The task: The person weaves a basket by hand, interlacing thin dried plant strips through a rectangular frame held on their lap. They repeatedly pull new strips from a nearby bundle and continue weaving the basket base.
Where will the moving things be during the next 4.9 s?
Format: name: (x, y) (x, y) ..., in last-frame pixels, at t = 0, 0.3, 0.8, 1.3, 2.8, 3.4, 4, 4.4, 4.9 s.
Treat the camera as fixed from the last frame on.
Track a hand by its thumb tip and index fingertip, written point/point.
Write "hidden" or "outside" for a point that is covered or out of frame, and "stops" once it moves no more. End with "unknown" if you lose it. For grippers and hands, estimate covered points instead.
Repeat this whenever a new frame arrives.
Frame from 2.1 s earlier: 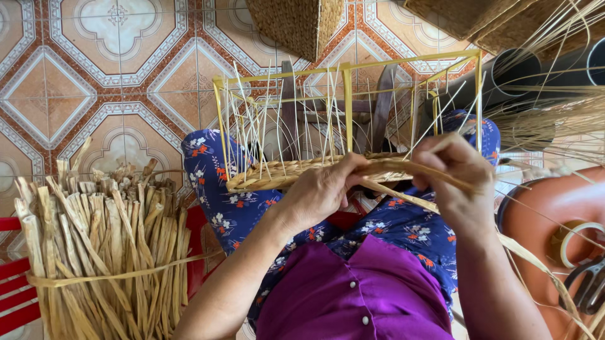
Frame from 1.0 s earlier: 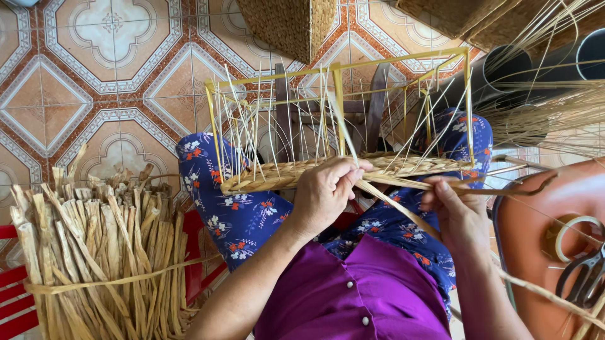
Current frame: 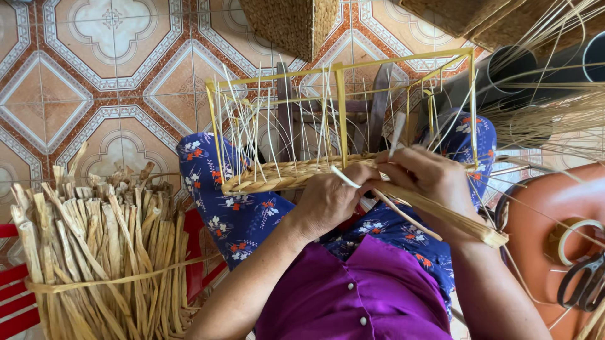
left hand: (369, 183)/(370, 175) (378, 169)/(373, 161) (389, 181)/(392, 167) (375, 188)/(369, 175) (385, 173)/(382, 170) (388, 177)/(379, 174) (389, 183)/(384, 178) (389, 174)/(382, 163) (391, 183)/(390, 174)
right hand: (384, 184)/(391, 170) (446, 182)/(431, 182) (433, 199)/(445, 174) (460, 199)/(474, 184) (415, 246)/(407, 237) (461, 176)/(463, 162) (436, 114)/(432, 117) (539, 129)/(547, 118) (419, 189)/(410, 187)

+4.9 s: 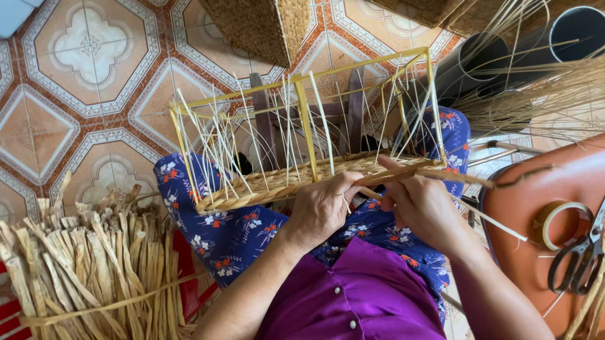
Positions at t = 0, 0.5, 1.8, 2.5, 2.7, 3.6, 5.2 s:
yellow rectangular basket frame with partial weaving: (307, 132) (306, 132) (304, 132) (292, 142) stops
long flat dried plant strip: (113, 304) (113, 304) (113, 304) (108, 306) (106, 318) (264, 267) (365, 257)
left hand: (360, 186)/(357, 177) (362, 171)/(361, 167) (360, 180)/(359, 161) (87, 303)/(83, 324) (72, 309)/(81, 315) (274, 298)/(267, 292) (125, 251)/(110, 258)
right hand: (392, 188)/(384, 187) (387, 176)/(382, 148) (422, 235)/(414, 219) (387, 243)/(376, 229) (379, 245)/(369, 231) (267, 267)/(254, 237) (427, 188)/(422, 179)

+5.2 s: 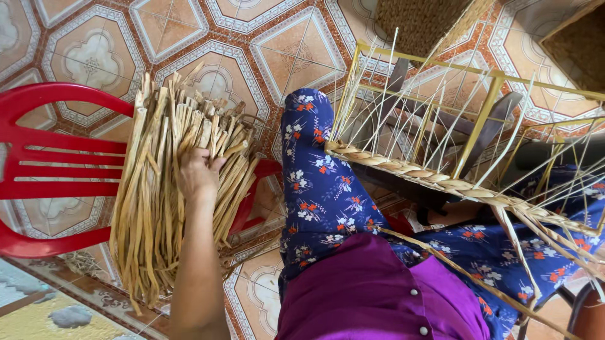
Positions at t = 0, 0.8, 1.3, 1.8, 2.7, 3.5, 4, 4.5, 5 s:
yellow rectangular basket frame with partial weaving: (477, 134) (477, 134) (477, 134) (477, 134) (462, 128) (463, 129) (462, 133) (450, 135) (452, 131)
long flat dried plant strip: (473, 279) (391, 237) (428, 278) (202, 216) (269, 201) stops
long dried plant strip with thick end: (200, 165) (435, 196) (431, 211) outside outside outside outside outside outside
left hand: (221, 158)/(206, 157) (406, 204)/(405, 197) (390, 213)/(401, 210) (125, 164)/(126, 157) (498, 207)/(502, 200) (510, 200)/(508, 191) (516, 204)/(514, 201) (497, 201)/(505, 195) (513, 203)/(515, 199)
right hand: (577, 249)/(575, 239) (414, 217)/(414, 207) (504, 205)/(499, 197) outside (524, 220)/(530, 212) (515, 236)/(528, 229) (571, 249)/(577, 235) outside/(596, 244) outside

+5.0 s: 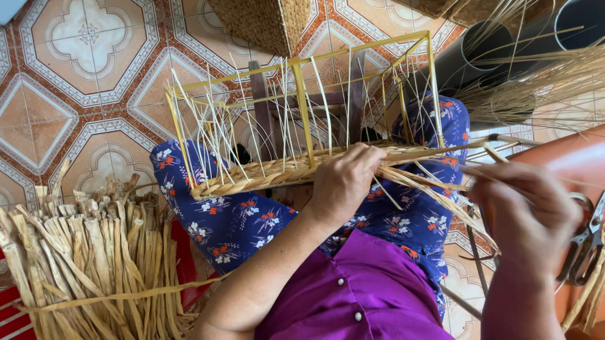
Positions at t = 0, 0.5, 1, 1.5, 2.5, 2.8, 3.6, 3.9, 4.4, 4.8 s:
long dried plant strip with thick end: (492, 156) (464, 132) (494, 157) (466, 169) (470, 141) (477, 152) (469, 145) (468, 162) (423, 191) (398, 251)
left hand: (381, 159)/(380, 155) (376, 153)/(372, 150) (381, 160)/(382, 159) (389, 165)/(387, 159) (389, 170)/(390, 163) (386, 160)/(382, 157) stops
right hand: (489, 190)/(483, 177) (464, 205)/(450, 197) (444, 165)/(446, 156) (495, 165)/(490, 168) (436, 190)/(436, 177) (470, 226)/(463, 212) (430, 164)/(428, 148) (420, 185)/(425, 176) (406, 227)/(406, 212) (409, 287)/(409, 267)

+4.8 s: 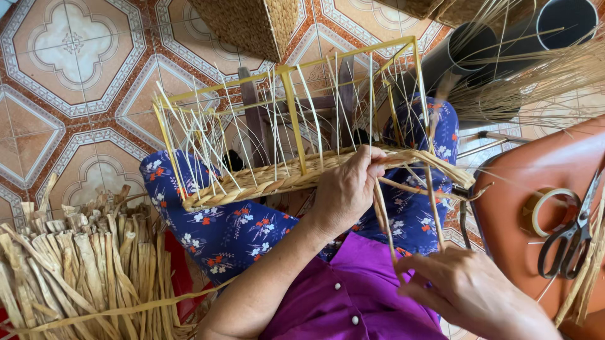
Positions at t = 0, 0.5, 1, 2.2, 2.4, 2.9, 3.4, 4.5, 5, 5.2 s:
long dried plant strip with thick end: (395, 255) (433, 264) (448, 258) (476, 242) (468, 252) (431, 201) (471, 148) (463, 148) (454, 142) (451, 151)
left hand: (383, 164)/(379, 159) (381, 165)/(376, 158) (381, 166)/(377, 160) (391, 162)/(390, 158) (385, 174)/(374, 162) (389, 156)/(386, 152) (397, 159)/(390, 161) (399, 156)/(393, 157) (404, 153)/(394, 157) (402, 159)/(394, 158)
right hand: (407, 291)/(407, 271) (452, 220)/(442, 195) (464, 136)/(459, 138) (418, 167)/(432, 163) (445, 180)/(453, 165) (410, 200)/(413, 191) (512, 139)/(477, 132) (421, 166)/(423, 163) (434, 168)/(424, 166) (406, 176)/(408, 150)

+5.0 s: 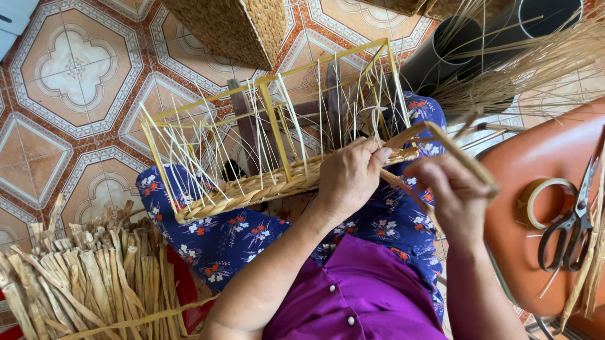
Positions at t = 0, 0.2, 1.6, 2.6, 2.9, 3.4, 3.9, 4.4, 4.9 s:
long dried plant strip with thick end: (440, 135) (438, 144) (427, 154) (462, 105) (433, 171) (431, 143) (436, 136) (435, 142) (442, 144)
left hand: (391, 149)/(382, 154) (389, 155)/(382, 155) (385, 152)/(383, 143) (395, 142)/(388, 140) (401, 153)/(400, 149) (393, 163)/(380, 155) (406, 146)/(399, 132) (406, 142)/(401, 138) (403, 144)/(404, 141)
right hand: (421, 163)/(411, 161) (396, 172)/(397, 146) (443, 150)/(443, 140) (486, 123)/(468, 134) (434, 153)/(433, 133) (437, 162)/(445, 151) (415, 168)/(421, 157) (412, 163)/(405, 167) (409, 171)/(408, 160)

